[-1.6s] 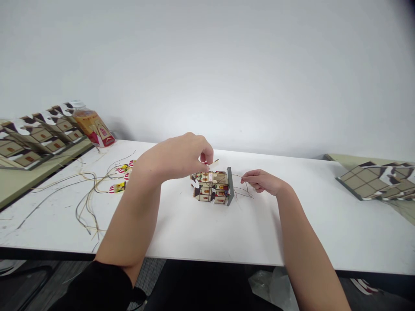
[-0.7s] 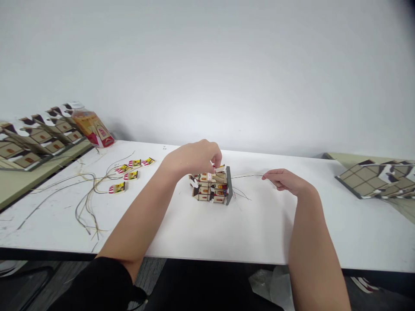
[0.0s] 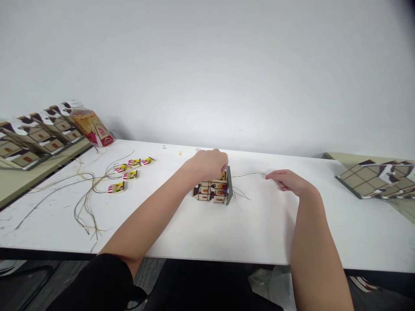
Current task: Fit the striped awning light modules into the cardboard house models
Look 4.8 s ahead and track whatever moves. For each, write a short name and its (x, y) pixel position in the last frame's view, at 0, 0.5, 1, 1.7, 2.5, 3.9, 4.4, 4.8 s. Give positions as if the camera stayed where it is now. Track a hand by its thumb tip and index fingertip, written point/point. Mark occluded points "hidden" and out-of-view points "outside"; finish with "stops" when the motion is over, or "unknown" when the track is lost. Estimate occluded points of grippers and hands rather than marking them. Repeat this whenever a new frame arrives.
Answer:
left hand: (215, 176)/(218, 175) (215, 178)/(223, 173) (214, 177)/(223, 173) (214, 175)/(214, 170) (212, 178)/(215, 174) (211, 177)/(213, 178) (201, 192)/(198, 160) (194, 203)/(184, 165)
right hand: (267, 179)/(269, 181) (266, 179)/(267, 181) (266, 178)/(267, 181) (255, 168)/(254, 168) (228, 178)/(221, 179) (220, 193)/(228, 185) (223, 185)/(225, 181) (227, 198)/(232, 154)

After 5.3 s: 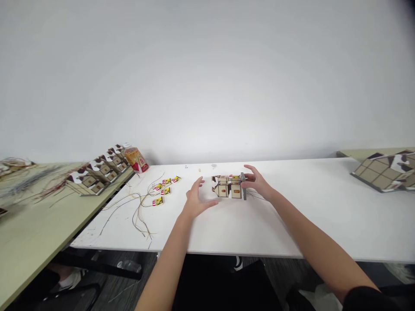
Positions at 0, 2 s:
cardboard house model: (229, 187) (69, 196)
left hand: (218, 202)/(202, 177) (122, 194)/(75, 197)
right hand: (240, 183)/(244, 166) (261, 163)/(241, 163)

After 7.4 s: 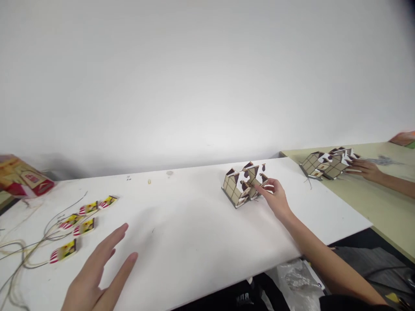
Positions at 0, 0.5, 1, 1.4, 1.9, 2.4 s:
cardboard house model: (236, 187) (231, 194) (217, 196) (211, 195) (210, 198) (208, 197)
cardboard house model: (254, 179) (249, 183) (237, 187) (231, 186) stops
striped awning light module: (64, 251) (64, 251) (88, 235) (109, 220) (141, 198) (181, 177)
left hand: (130, 256)/(124, 229) (80, 273)/(76, 258) (83, 240)/(77, 227) (79, 233)/(79, 224) (135, 211)/(141, 188) (174, 185)/(185, 168)
right hand: (257, 184)/(265, 183) (252, 197)/(260, 190) (234, 200)/(244, 192) (234, 197)/(247, 184) (211, 209)/(210, 199) (178, 197)/(186, 164)

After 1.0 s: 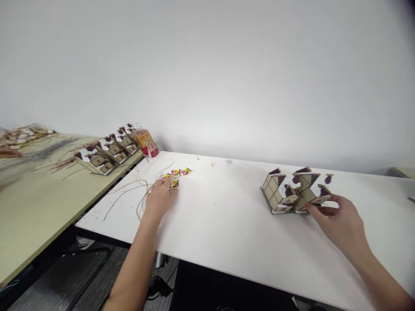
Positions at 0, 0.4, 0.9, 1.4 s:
cardboard house model: (280, 192) (275, 188) (298, 185) (304, 182)
cardboard house model: (311, 189) (304, 186) (326, 180) (326, 180)
striped awning light module: (180, 186) (196, 180) (225, 168) (270, 156)
left hand: (175, 188)/(171, 179) (173, 183)/(172, 177) (222, 175)/(227, 159) (268, 161)/(277, 148)
right hand: (304, 203)/(319, 199) (307, 199)/(328, 190) (290, 198)/(297, 186) (269, 173)/(282, 143)

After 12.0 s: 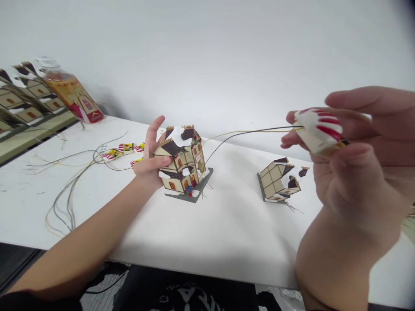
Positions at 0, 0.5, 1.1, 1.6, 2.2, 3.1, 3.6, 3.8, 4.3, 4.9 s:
striped awning light module: (320, 131) (289, 156) (261, 153) (204, 154) (200, 158) (201, 161) (201, 163) (200, 162) (200, 163) (201, 168)
left hand: (173, 158)/(164, 117) (163, 150)/(164, 119) (161, 144)/(164, 123) (161, 144)/(168, 125) (165, 149)/(157, 123) (167, 151)/(160, 128) (167, 150)/(162, 128) (169, 151)/(164, 128) (172, 155)/(163, 127) (174, 160)/(165, 125)
right hand: (332, 149)/(335, 99) (290, 167)/(296, 125) (261, 166)/(260, 140) (203, 162)/(204, 149) (197, 163)/(196, 158) (203, 171)/(197, 158) (201, 173)/(196, 160) (203, 167)/(197, 165) (202, 166)/(197, 167) (201, 171)/(198, 174)

